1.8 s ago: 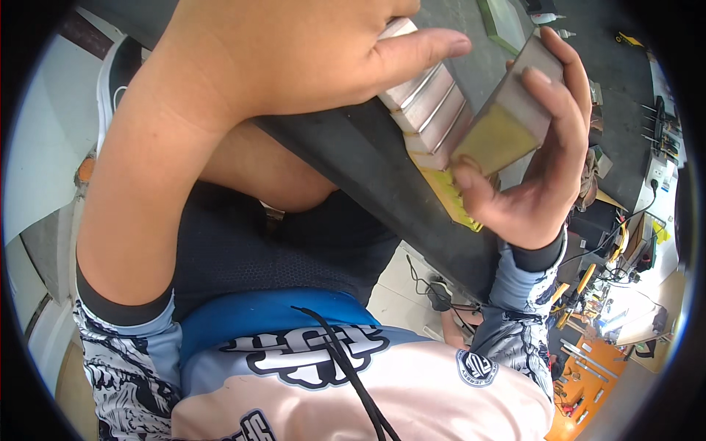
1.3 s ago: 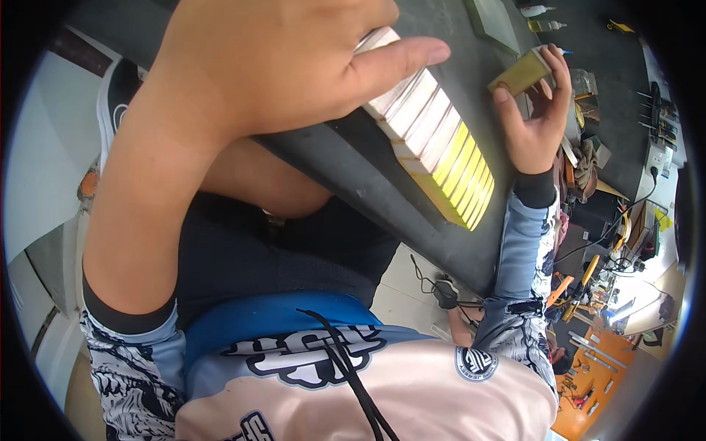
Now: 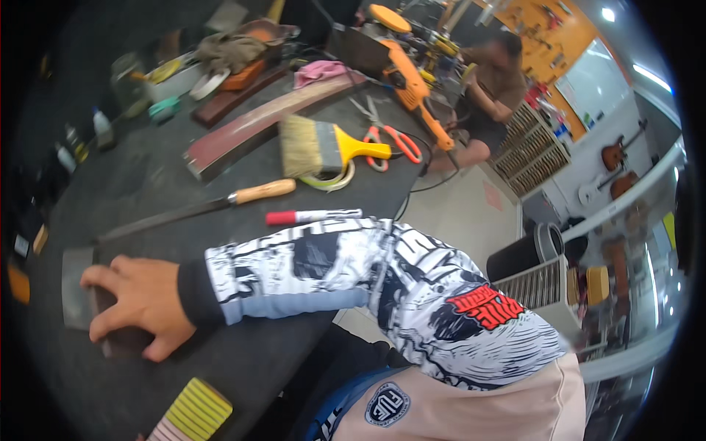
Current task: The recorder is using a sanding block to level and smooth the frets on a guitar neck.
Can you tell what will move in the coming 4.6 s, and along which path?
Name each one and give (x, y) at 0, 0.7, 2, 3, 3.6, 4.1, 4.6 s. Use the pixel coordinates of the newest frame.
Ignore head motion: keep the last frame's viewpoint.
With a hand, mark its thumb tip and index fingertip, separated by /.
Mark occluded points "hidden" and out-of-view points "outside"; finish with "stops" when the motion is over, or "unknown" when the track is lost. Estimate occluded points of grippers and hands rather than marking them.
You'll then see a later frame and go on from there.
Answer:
guitar neck with taped fretboard: (171, 430) (195, 408) (198, 410) stops
right hand: (154, 349)/(109, 337) (142, 355)/(108, 333) stops

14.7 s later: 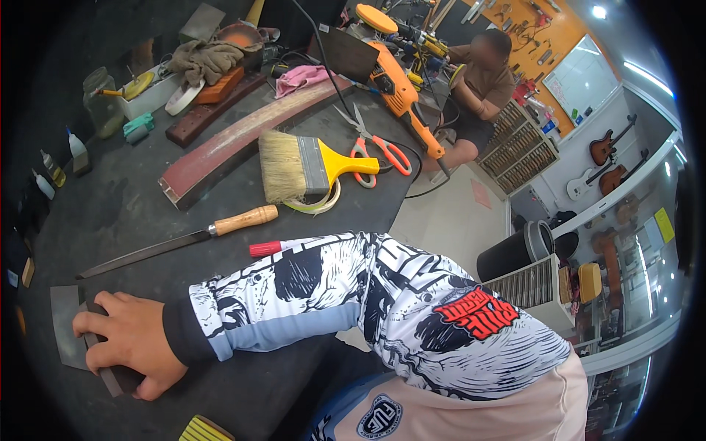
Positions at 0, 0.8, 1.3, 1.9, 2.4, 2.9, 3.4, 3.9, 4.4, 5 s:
sanding block: (110, 359) (111, 361) (111, 362) (112, 353) (125, 338) (116, 376) (123, 390) stops
guitar neck with taped fretboard: (203, 430) (202, 430) (202, 430) (201, 431) outside outside outside outside stops
right hand: (145, 387)/(106, 367) (144, 386)/(109, 370) (146, 387)/(109, 369) (145, 381)/(107, 362) (147, 355)/(97, 332) (145, 396)/(82, 362) (155, 407)/(109, 398) (159, 408)/(117, 395) stops

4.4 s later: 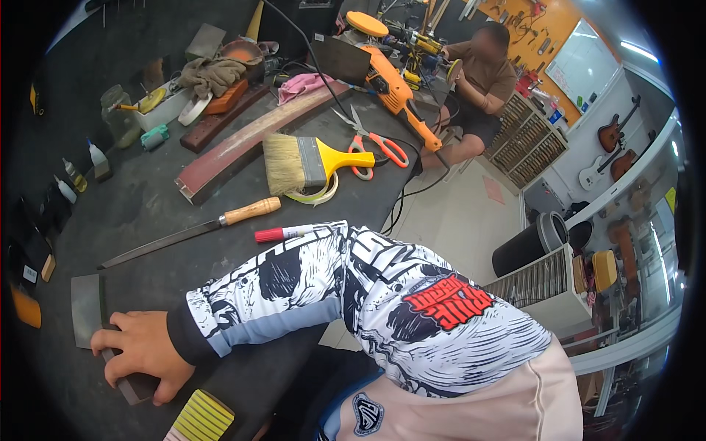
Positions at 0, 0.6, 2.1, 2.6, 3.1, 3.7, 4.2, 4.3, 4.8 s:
sanding block: (130, 375) (130, 377) (135, 372) (142, 365) (163, 399) (188, 426) (185, 420) (185, 421) (160, 397)
guitar neck with taped fretboard: (192, 428) (194, 428) outside outside stops
left hand: outside outside outside/(149, 440) (158, 435)/(156, 438) (156, 432)/(154, 436) (157, 434)/(157, 439) (156, 433)/(153, 434) stops
right hand: (164, 397)/(125, 382) (164, 397)/(125, 382) (161, 387)/(117, 373) (156, 376)/(104, 352) (181, 403)/(127, 398) (216, 426)/outside (205, 420)/(149, 428) (212, 422)/(156, 434) (195, 409)/(139, 403)

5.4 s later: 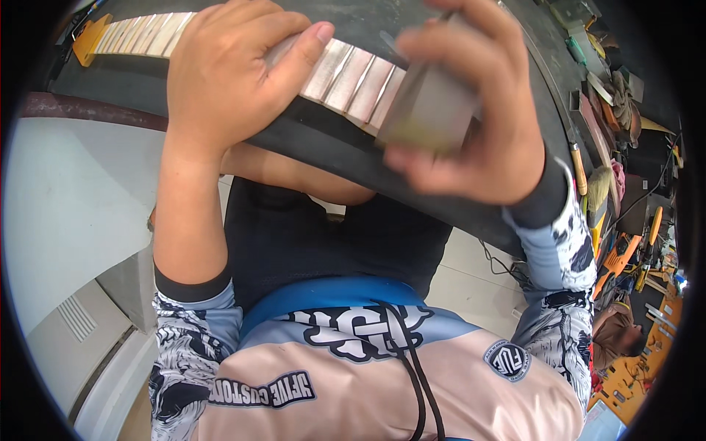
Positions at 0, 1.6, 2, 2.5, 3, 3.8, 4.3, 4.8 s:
sanding block: (430, 101) (418, 93) (427, 64) (470, 19) (468, 35) (435, 18) (425, 13) (426, 14)
guitar neck with taped fretboard: hidden hidden (280, 62) (284, 61) (286, 69) (308, 79) (303, 73) (314, 75)
right hand: (402, 133)/(406, 33) (392, 130)/(397, 28) (397, 108)/(397, 25) (450, 44)/outside (448, 58)/outside (416, 58)/(434, 1) (405, 55)/outside (404, 55)/outside

